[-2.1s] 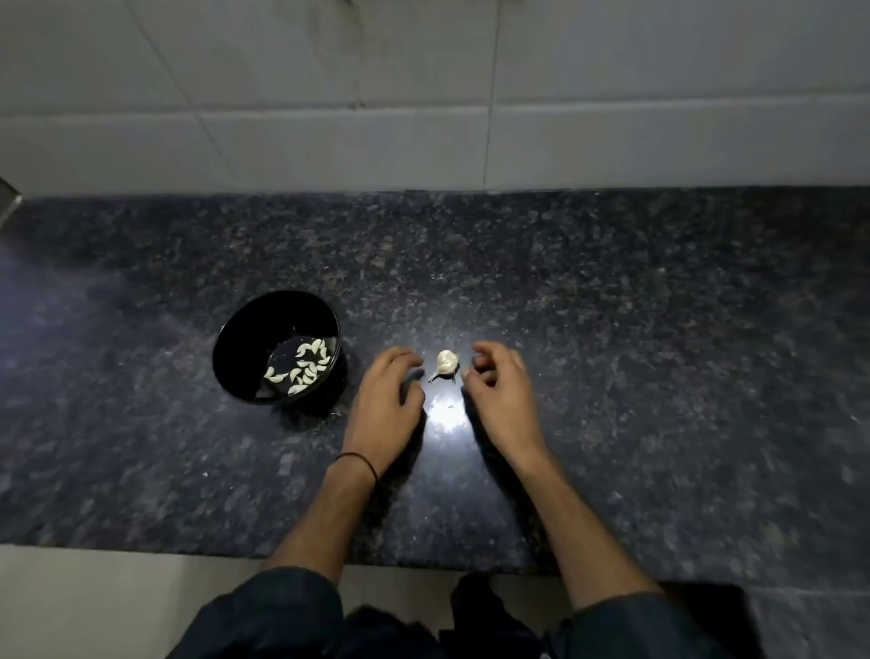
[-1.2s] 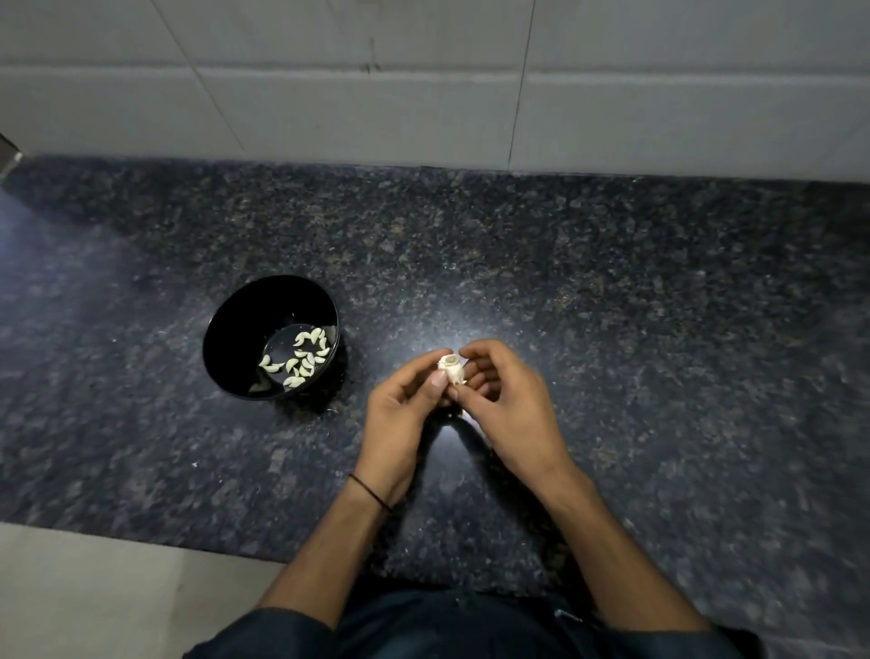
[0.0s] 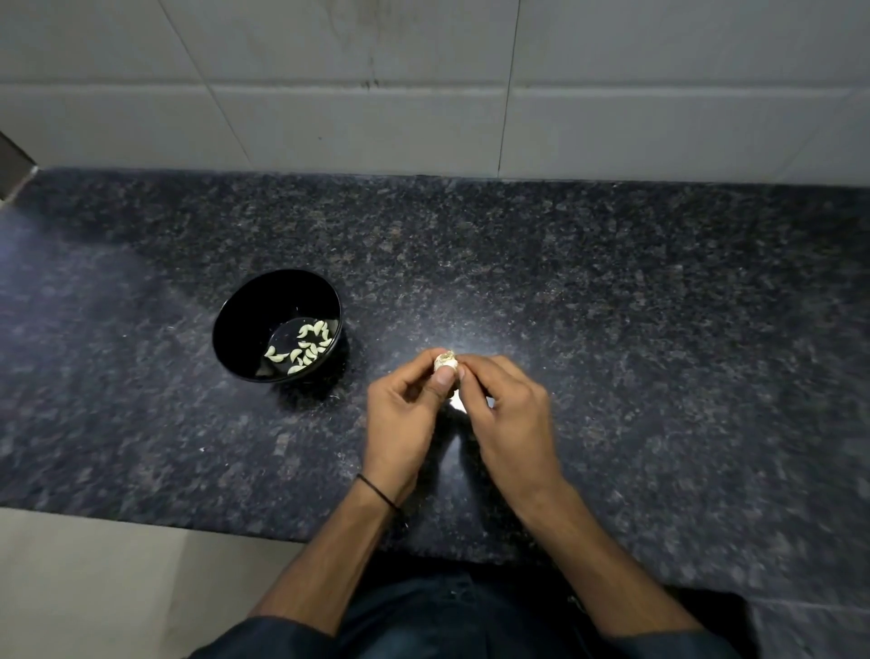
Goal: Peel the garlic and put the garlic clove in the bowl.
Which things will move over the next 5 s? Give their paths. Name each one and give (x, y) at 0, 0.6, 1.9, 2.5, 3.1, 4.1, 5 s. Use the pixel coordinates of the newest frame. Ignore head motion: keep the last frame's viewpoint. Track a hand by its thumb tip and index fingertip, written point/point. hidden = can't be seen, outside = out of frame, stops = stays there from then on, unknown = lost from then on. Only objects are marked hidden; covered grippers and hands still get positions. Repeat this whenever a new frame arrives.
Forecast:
garlic bulb: (446, 363) (431, 368) (429, 348) stops
small garlic clove: hidden hidden (472, 350) (473, 363) (470, 368) (470, 361) (479, 364)
left hand: (451, 372)/(458, 355) (433, 375)/(439, 361) (431, 357)/(425, 337) (466, 366)/(467, 353) (458, 367)/(463, 372) (463, 364)/(466, 379) (468, 381)/(472, 380)
right hand: (465, 370)/(453, 357) (448, 367)/(432, 366) (477, 352)/(469, 355) (482, 358)/(477, 353) (481, 358)/(475, 364) (485, 348)/(481, 356) (493, 353)/(486, 362)

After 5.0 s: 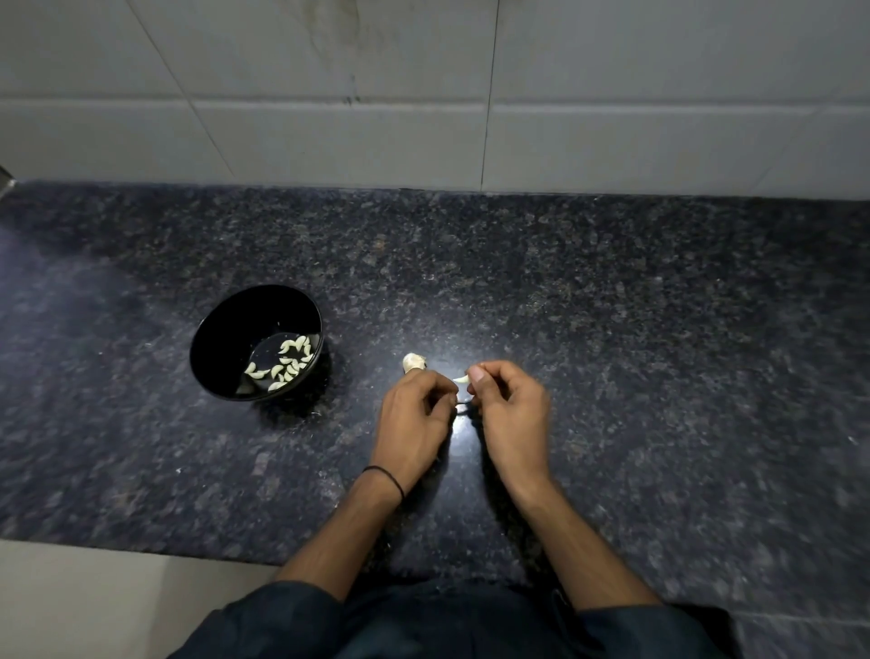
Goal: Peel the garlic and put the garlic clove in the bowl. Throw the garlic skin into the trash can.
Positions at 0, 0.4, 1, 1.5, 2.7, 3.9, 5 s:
small garlic clove: (461, 379) (461, 386) (455, 390) (457, 390) (446, 391) (380, 402) (375, 403)
left hand: (451, 396)/(454, 395) (451, 384)/(454, 385) (442, 386)/(446, 399) (447, 388)/(459, 382) (440, 395)/(449, 381) (370, 422)/(375, 396) (366, 462)/(379, 451)
right hand: (475, 368)/(468, 377) (470, 372)/(463, 385) (465, 378)/(466, 400) (471, 372)/(473, 400) (459, 386)/(451, 394) (453, 388)/(445, 385) (440, 476)/(425, 464)

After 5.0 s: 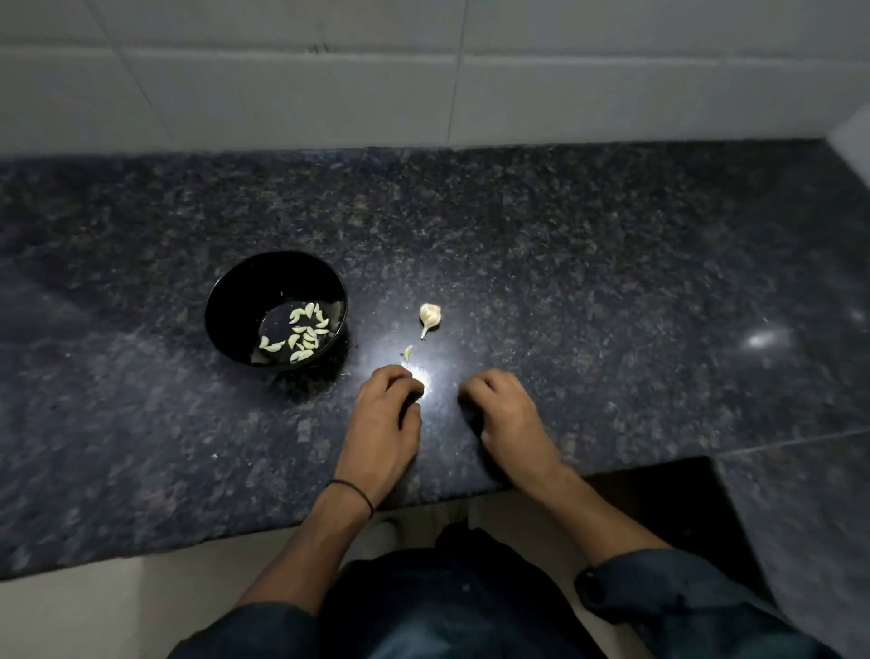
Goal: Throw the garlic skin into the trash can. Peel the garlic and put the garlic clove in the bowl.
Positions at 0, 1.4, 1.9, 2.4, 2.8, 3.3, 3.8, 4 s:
left hand: (411, 407)/(421, 395) outside outside outside outside outside (526, 618)/(551, 609) (457, 493)/(479, 485)
right hand: (483, 404)/(464, 398) outside outside outside outside outside outside (542, 506)/(543, 496)

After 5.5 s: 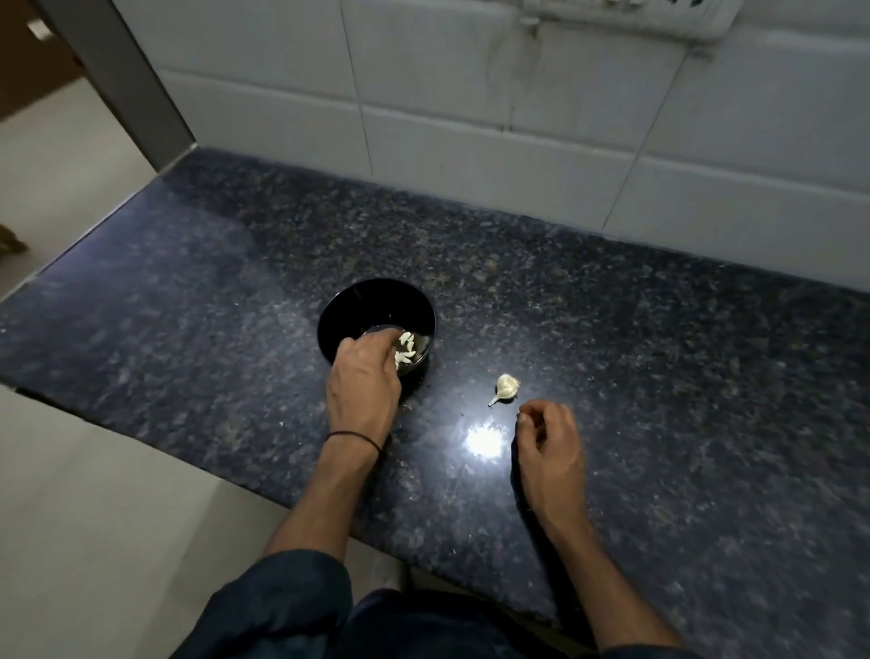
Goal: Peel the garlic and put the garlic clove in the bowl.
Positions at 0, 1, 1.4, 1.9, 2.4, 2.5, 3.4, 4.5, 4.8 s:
garlic bulb: (507, 387) (496, 387) (482, 387) (488, 383) (494, 384) (493, 386) (505, 396) (510, 399) (507, 390)
left hand: (389, 349)/(396, 333) (470, 395)/(474, 377) (478, 396)/(483, 376) (486, 393)/(488, 372) (491, 392)/(497, 372) (492, 392)/(498, 374) (502, 402)/(511, 381) (508, 383)/(515, 369) (551, 420)/(556, 423)
right hand: (527, 416)/(519, 414) (489, 395)/(497, 388) (489, 401)/(489, 387) (506, 390)/(498, 378) (516, 387)/(503, 377) (514, 387)/(501, 379) (527, 399)/(520, 400) (567, 412)/(557, 406) (580, 421)/(571, 417)

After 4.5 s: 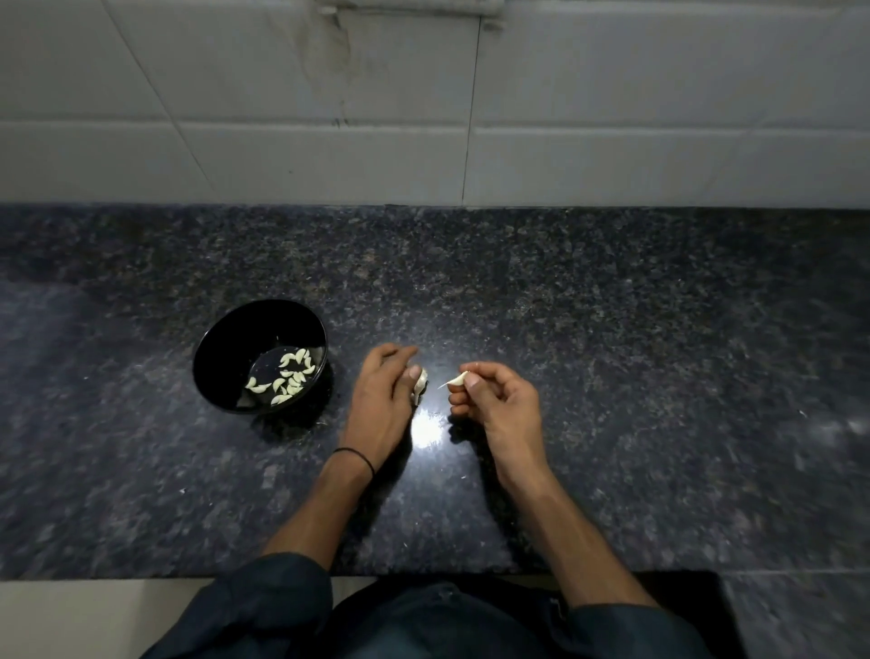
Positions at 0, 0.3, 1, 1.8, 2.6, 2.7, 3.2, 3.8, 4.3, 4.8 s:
plump garlic clove: (457, 380) (467, 383) (490, 394) (472, 389) (466, 392) (466, 393) (464, 388) (470, 396) stops
left hand: (411, 367)/(415, 352) (457, 388)/(462, 389) (446, 407)/(450, 418) (456, 386)/(470, 383) (458, 386)/(465, 394) (457, 384)/(465, 397) (457, 380)/(464, 396) (459, 384)/(467, 398) (459, 390)/(463, 405) (456, 394)/(464, 404)
right hand: (469, 376)/(460, 374) (481, 380)/(474, 379) (498, 390)/(498, 385) (487, 387)/(478, 388) (480, 390)/(472, 387) (480, 390)/(471, 389) (480, 382)/(475, 387) (490, 386)/(479, 386) (478, 387)/(475, 400) (481, 386)/(470, 401)

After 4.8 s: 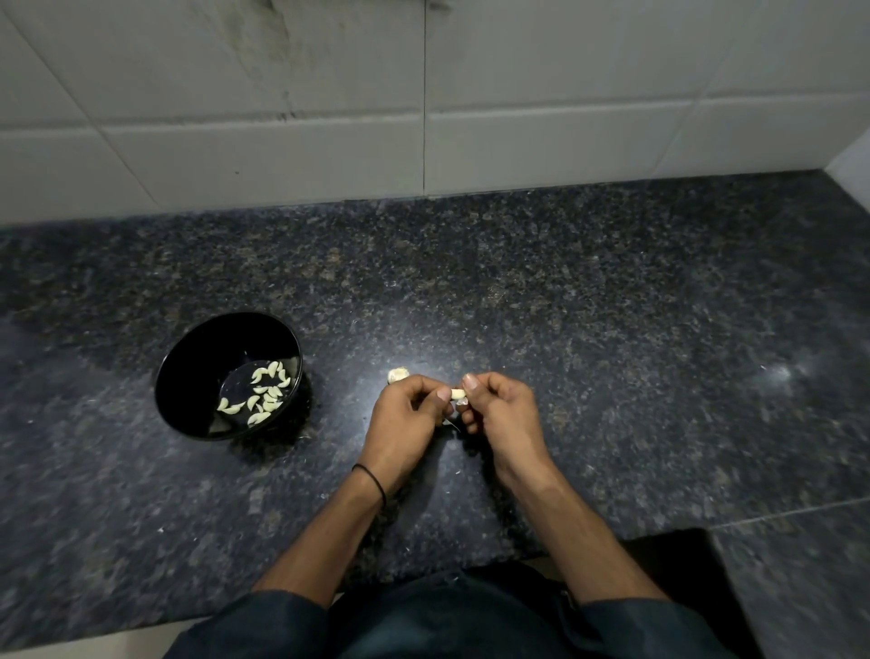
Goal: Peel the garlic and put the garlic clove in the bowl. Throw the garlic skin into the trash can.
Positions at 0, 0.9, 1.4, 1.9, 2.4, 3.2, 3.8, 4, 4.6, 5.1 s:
plump garlic clove: (458, 395) (451, 393) (452, 391) (408, 403) (388, 417) (390, 417) (390, 417) (390, 417) hidden hidden
white papery garlic skin: hidden hidden hidden hidden hidden (451, 409) (549, 553) outside outside outside
left hand: (442, 390)/(450, 399) (438, 385)/(447, 394) (442, 398)/(455, 378) (408, 411)/(410, 402) (390, 424)/(387, 415) (413, 451)/(418, 441) (483, 505)/(497, 503) (560, 624)/(578, 627) outside outside
right hand: (465, 380)/(457, 396) (463, 393)/(455, 394) (464, 391)/(455, 395) (466, 404)/(453, 399) (448, 433)/(442, 423) (462, 405)/(451, 402) (552, 560)/(566, 545) outside outside outside

